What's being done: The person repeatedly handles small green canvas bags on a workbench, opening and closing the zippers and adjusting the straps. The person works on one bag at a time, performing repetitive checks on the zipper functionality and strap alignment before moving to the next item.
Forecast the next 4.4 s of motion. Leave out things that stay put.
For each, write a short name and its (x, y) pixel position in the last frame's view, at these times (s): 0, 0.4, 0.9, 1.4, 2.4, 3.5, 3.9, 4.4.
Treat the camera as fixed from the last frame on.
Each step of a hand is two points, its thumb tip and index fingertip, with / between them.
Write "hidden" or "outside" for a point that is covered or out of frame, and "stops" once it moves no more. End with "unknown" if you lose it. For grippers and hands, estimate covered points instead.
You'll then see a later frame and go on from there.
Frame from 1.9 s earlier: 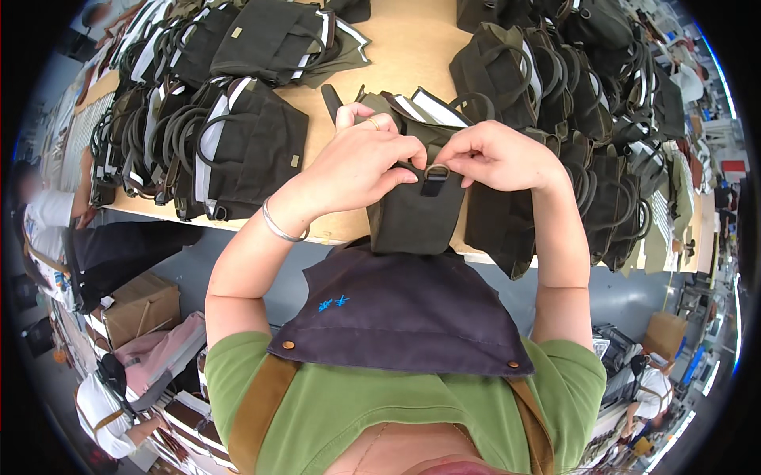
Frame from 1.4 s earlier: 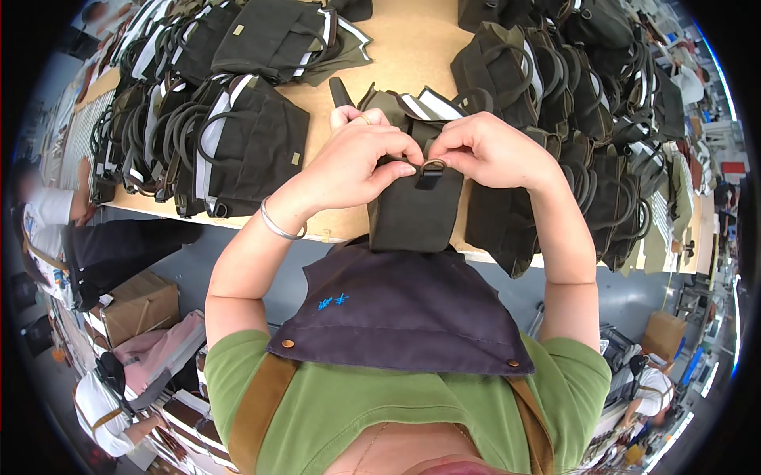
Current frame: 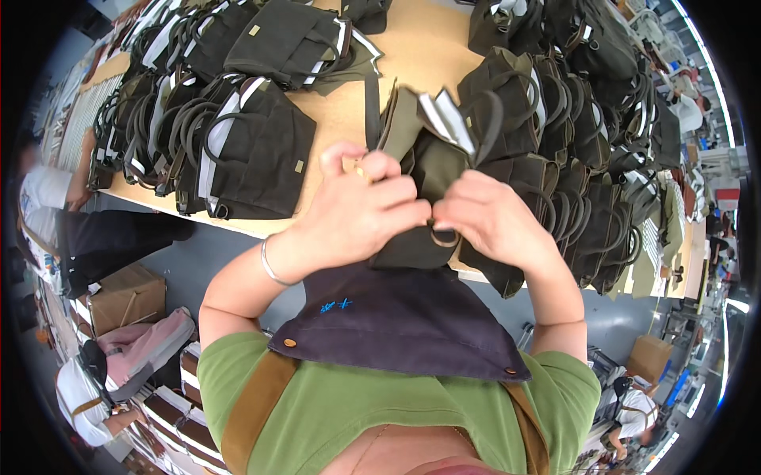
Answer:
olive green canvas bag: (426, 176) (405, 157) (399, 171) (408, 161) (406, 158) (396, 183) (396, 196) (396, 198)
left hand: (408, 214)/(416, 212) (336, 151)/(314, 129) (359, 136)/(367, 117) (344, 150)/(344, 145) (382, 188)/(376, 177) (406, 202)/(402, 194) (410, 197)/(404, 187) (408, 198)/(402, 186)
right hand: (438, 226)/(444, 215) (476, 149)/(496, 134) (412, 170)/(396, 159) (490, 170)/(464, 157) (434, 183)/(434, 181) (426, 175)/(420, 175) stops

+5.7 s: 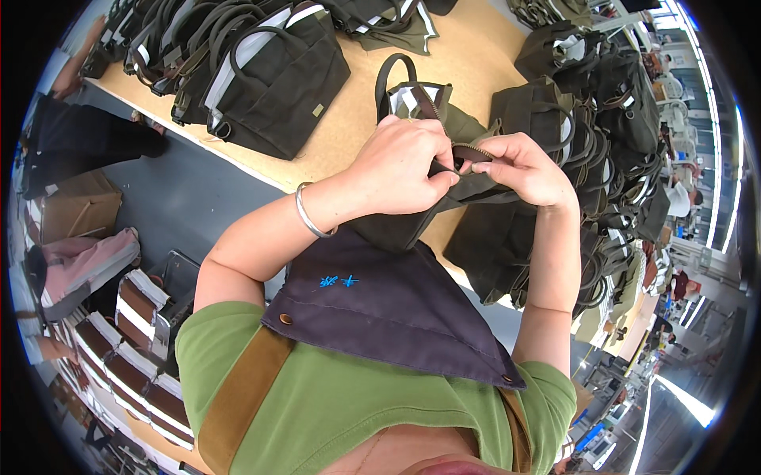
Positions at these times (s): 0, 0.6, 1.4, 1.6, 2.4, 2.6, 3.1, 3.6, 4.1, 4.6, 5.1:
olive green canvas bag: (426, 176) (427, 175) (426, 169) (427, 166) (425, 173) (424, 173) (429, 172) (419, 165) (423, 125) (423, 128) (436, 159)
left hand: (446, 180)/(438, 171) (448, 181)/(442, 172) (460, 150)/(462, 135) (460, 144)/(459, 140) (465, 151)/(464, 148) (466, 153)/(463, 148) (462, 175)/(461, 167) (383, 117)/(408, 110) (411, 188)/(409, 176) (400, 164)/(408, 171) (420, 166)/(423, 155)
right hand: (476, 170)/(465, 171) (475, 182)/(465, 174) (468, 171)/(486, 142) (478, 172)/(496, 153) (479, 166)/(488, 161) (480, 167)/(490, 163) (488, 166)/(502, 152) (467, 182)/(475, 153) (481, 180)/(474, 177) (424, 184)/(426, 175) (446, 174)/(444, 164)

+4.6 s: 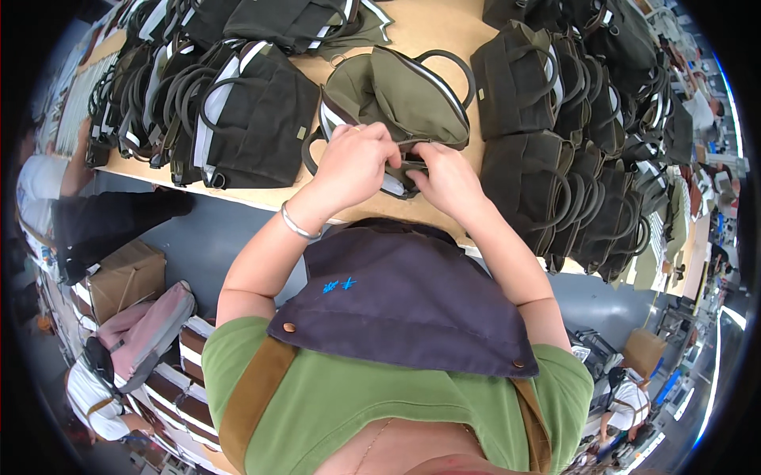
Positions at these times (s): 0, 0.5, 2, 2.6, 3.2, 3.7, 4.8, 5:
olive green canvas bag: (395, 119) (405, 147) (413, 168) (413, 164) stops
left hand: (381, 161)/(391, 165) (390, 160)/(387, 148) (394, 162)/(387, 140) (397, 160)/(387, 143) (394, 129)/(390, 125) (398, 128)/(389, 128) stops
right hand: (416, 172)/(416, 162) (423, 158)/(418, 148) (432, 166)/(416, 161) (433, 148)/(435, 127) (424, 129)/(414, 124) (423, 127)/(419, 128) (428, 130)/(424, 127) (429, 132)/(425, 126)

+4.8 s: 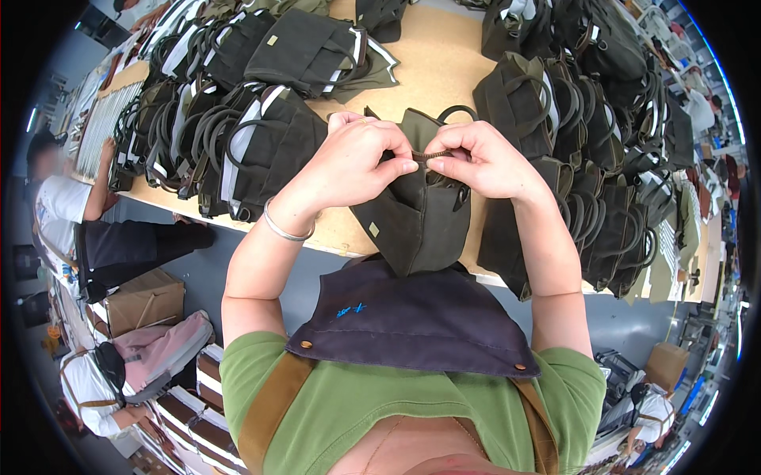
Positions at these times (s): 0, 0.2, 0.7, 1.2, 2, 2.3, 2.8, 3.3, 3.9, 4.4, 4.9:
left hand: (407, 167)/(397, 166) (407, 166)/(397, 165) (407, 163)/(399, 159) (398, 170)/(402, 167) (412, 176)/(410, 163) (419, 174)/(416, 162) (419, 176)/(415, 169) (413, 178)/(405, 170) (409, 177)/(409, 165) (404, 180)/(404, 171) (405, 176)/(406, 158)
right hand: (431, 167)/(428, 164) (432, 169)/(429, 163) (430, 174)/(430, 172) (414, 200)/(423, 188) (439, 176)/(440, 175) (436, 157)/(429, 163) (428, 159)/(425, 169) (435, 170)/(426, 169) (436, 175)/(447, 155) (416, 189)/(424, 189) (431, 172)/(422, 162)

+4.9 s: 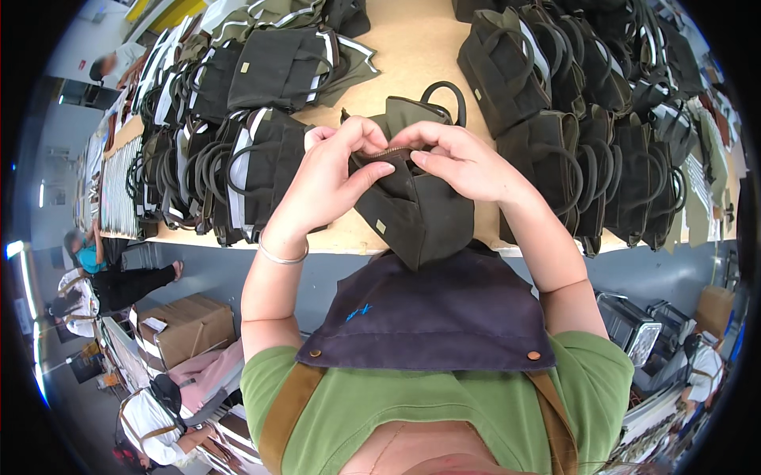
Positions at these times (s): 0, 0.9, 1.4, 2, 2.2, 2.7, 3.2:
left hand: (387, 169)/(382, 151) (400, 170)/(396, 166) (394, 178)/(389, 158) stops
right hand: (412, 158)/(402, 150) (411, 153)/(409, 158) (414, 150)/(412, 152) (417, 158)/(418, 158) stops

